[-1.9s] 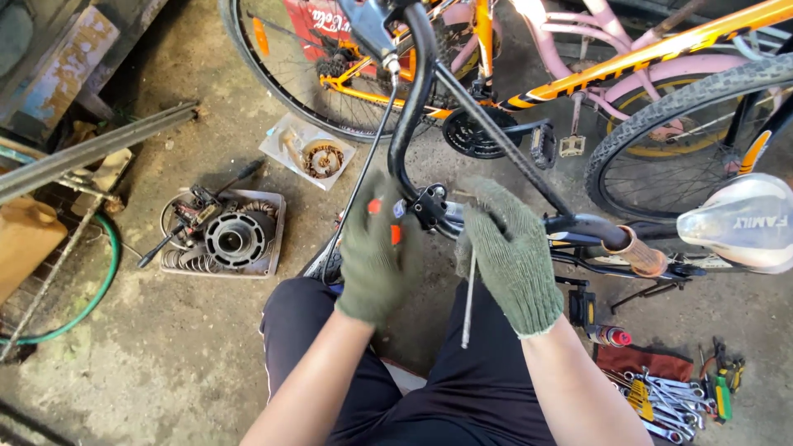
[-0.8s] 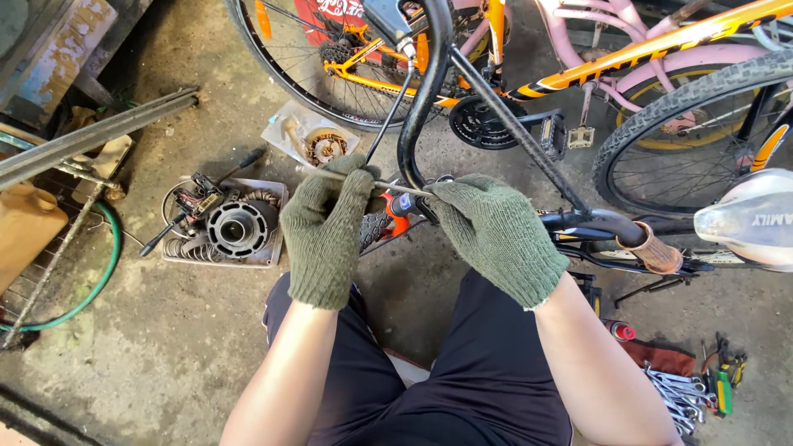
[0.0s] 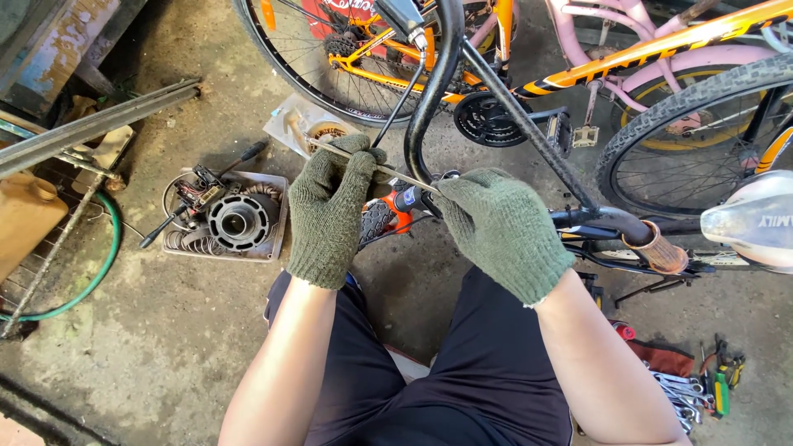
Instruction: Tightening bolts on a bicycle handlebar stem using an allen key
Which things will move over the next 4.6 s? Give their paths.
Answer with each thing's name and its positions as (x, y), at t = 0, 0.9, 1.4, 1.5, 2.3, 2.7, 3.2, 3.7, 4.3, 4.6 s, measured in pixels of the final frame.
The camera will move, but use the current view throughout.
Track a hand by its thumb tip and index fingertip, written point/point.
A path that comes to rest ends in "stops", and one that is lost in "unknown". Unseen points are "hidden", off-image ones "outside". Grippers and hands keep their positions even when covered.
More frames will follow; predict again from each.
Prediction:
silver L-shaped allen key: (375, 166) (373, 177) (378, 189) (379, 202) (444, 266) (496, 236) (487, 249) (487, 219) (409, 207) (384, 172)
left hand: (365, 156)/(363, 142) (367, 170)/(363, 164) (391, 188)/(379, 175) (392, 207)/(389, 186) (445, 320)/(434, 270) (435, 314)/(462, 274) (465, 285)/(471, 262) (452, 281)/(483, 261) (399, 232)/(395, 215) (352, 160)/(354, 151)
right hand: (443, 193)/(442, 172) (445, 179)/(458, 180) (456, 191)/(451, 172) (458, 211)/(447, 191) (434, 263)/(448, 250) (472, 261)/(474, 232) (476, 255)/(476, 236) (464, 226)/(481, 173) (457, 210)/(448, 165) (442, 195)/(446, 168)

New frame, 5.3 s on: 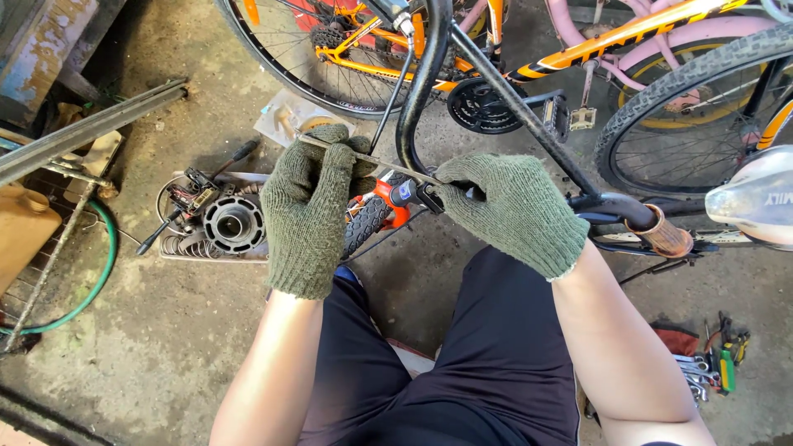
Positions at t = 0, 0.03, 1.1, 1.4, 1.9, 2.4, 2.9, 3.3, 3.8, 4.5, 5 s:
silver L-shaped allen key: (372, 160) (372, 160) (435, 257) (477, 237) (488, 228) (427, 231) (369, 198) (370, 180) (384, 232) (481, 246) (492, 223)
left hand: (339, 148)/(341, 133) (340, 147)/(342, 132) (445, 321)/(445, 289) (504, 310)/(518, 280) (521, 274)/(522, 272) (456, 245)/(455, 205) (411, 189)/(401, 173) (396, 182)/(402, 160) (410, 239)/(407, 209) (517, 278)/(503, 235) (513, 261)/(513, 249)
right hand: (435, 180)/(438, 176) (436, 180)/(441, 172) (463, 192)/(441, 174) (456, 221)/(449, 182) (458, 204)/(439, 176) (482, 212)/(455, 187) (446, 190)/(435, 169) (449, 195)/(443, 174) (455, 217)/(434, 186) (457, 220)/(449, 181) (455, 210)/(442, 177)

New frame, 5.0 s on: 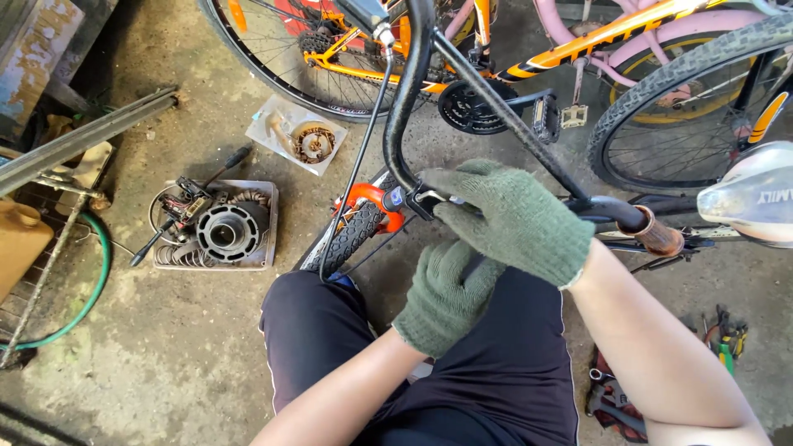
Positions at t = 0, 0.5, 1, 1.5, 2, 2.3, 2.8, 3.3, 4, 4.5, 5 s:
silver L-shaped allen key: (477, 223) (470, 216) (475, 247) (343, 175) (349, 186) (349, 180) (353, 192) (360, 160) (358, 223) (382, 239) (455, 256)
left hand: (500, 261)/(499, 249) (487, 244)/(474, 240) (476, 252)/(477, 258) (351, 179)/(356, 165) (358, 191)/(363, 176) (365, 188)/(370, 167) (377, 192)/(378, 179) (371, 167)/(355, 131) (370, 237)/(355, 230) (399, 258)/(400, 253) (477, 307)/(462, 253)
right hand: (440, 210)/(425, 177) (441, 209)/(421, 186) (460, 177)/(445, 158) (426, 199)/(416, 177) (436, 201)/(426, 174) (434, 202)/(423, 180) (422, 196)/(418, 173) (442, 197)/(433, 176) (433, 201)/(424, 180) (432, 200)/(420, 175) (439, 231)/(442, 190)

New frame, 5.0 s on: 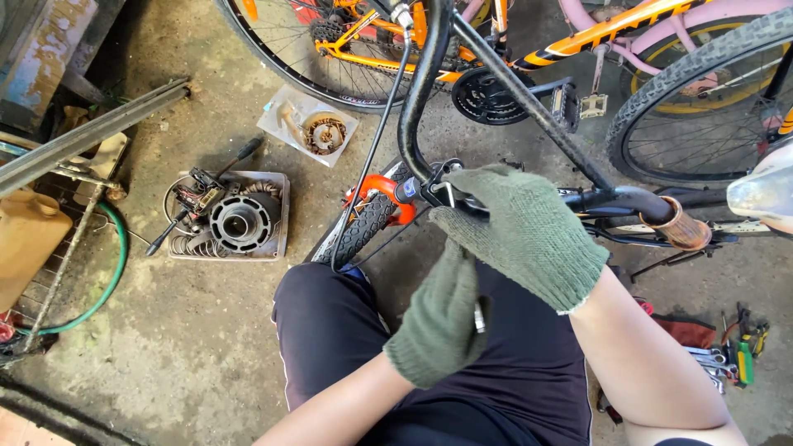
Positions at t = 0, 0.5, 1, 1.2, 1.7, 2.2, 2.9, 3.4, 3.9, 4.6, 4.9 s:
silver L-shaped allen key: (463, 250) (479, 227) (481, 220) (500, 203) (471, 217) (388, 171) (365, 156) (364, 153) (357, 203) (441, 252) (458, 254)
left hand: (485, 302)/(471, 248) (497, 297)/(519, 269) (482, 276)/(484, 248) (475, 256)/(476, 235) (466, 251)/(481, 226) (380, 170)/(381, 156) (372, 166)/(375, 144) (362, 153)/(365, 149) (351, 215)/(367, 195) (477, 299)/(476, 267) (503, 284)/(486, 282)
right hand: (447, 225)/(450, 184) (458, 199)/(446, 170) (448, 189)/(452, 154) (467, 171)/(464, 126) (471, 152)/(463, 119) (445, 197)/(435, 169) (430, 204)/(430, 174) (437, 191)/(431, 173) (442, 170)/(428, 146) (448, 186)/(431, 165) (434, 231)/(460, 221)

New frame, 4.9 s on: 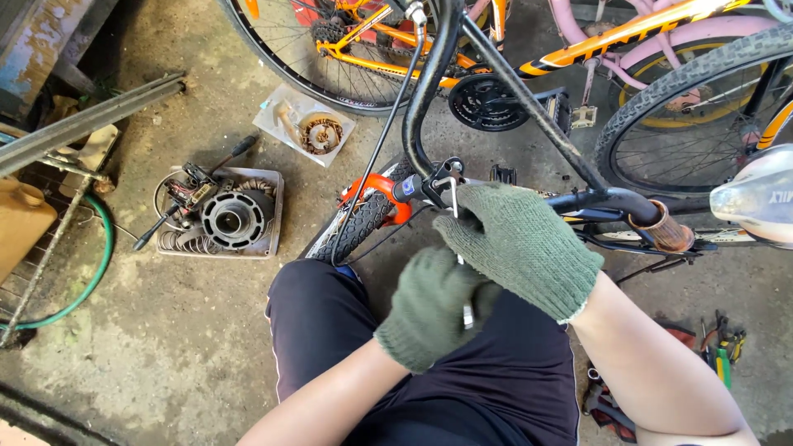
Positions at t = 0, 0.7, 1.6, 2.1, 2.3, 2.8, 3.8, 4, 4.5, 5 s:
silver L-shaped allen key: (460, 250) (503, 219) (367, 171) (371, 166) (371, 162) (369, 192) (476, 241) (488, 224) (472, 253) (379, 199)
left hand: (503, 280)/(486, 278) (502, 276)/(501, 256) (356, 176)/(351, 152) (386, 175)/(365, 159) (360, 156)/(361, 152) (374, 193)/(371, 185) (493, 281)/(499, 272) (509, 255)/(505, 251) (505, 273)/(493, 252) (403, 202)/(395, 176)
right hand: (436, 227)/(462, 219) (489, 201)/(480, 171) (453, 189)/(443, 164) (445, 178)/(444, 159) (445, 178)/(442, 157) (450, 187)/(442, 168) (443, 214)/(445, 180) (466, 191)/(461, 174) (457, 202)/(448, 154) (445, 185)/(441, 160)

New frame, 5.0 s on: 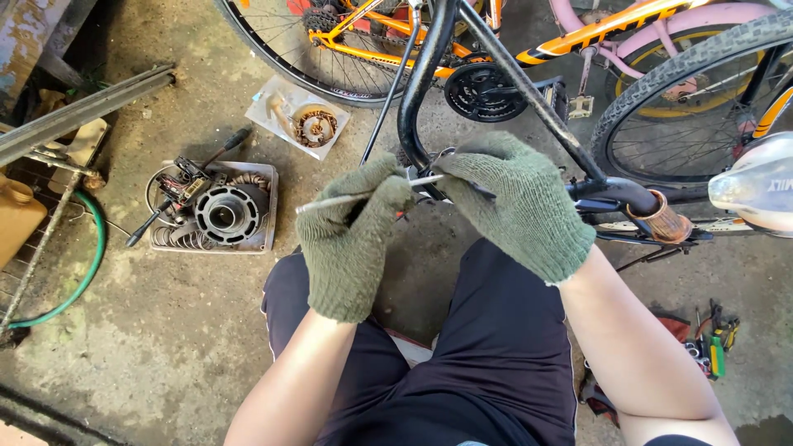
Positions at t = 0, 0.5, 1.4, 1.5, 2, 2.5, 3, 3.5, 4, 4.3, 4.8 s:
silver L-shaped allen key: (374, 192) (373, 178) (375, 204) (409, 232) (477, 224) (484, 215) (503, 216) (428, 226) (373, 155) (369, 152) (362, 179)
left hand: (398, 195)/(390, 168) (393, 183)/(379, 155) (393, 199)/(392, 197) (423, 249)/(416, 248) (494, 292)/(498, 248) (516, 268)/(524, 253) (504, 280)/(521, 261) (439, 250)/(447, 211) (377, 156)/(382, 138) (369, 159)/(375, 140) (363, 177)/(363, 168)
right hand: (442, 176)/(437, 151) (447, 180)/(441, 155) (445, 180)/(435, 161) (456, 187)/(435, 157) (465, 200)/(444, 158) (457, 192)/(460, 176) (489, 193)/(473, 147) (448, 168)/(442, 145) (445, 178)/(437, 156) (438, 171)/(429, 161) (436, 164)/(433, 157)

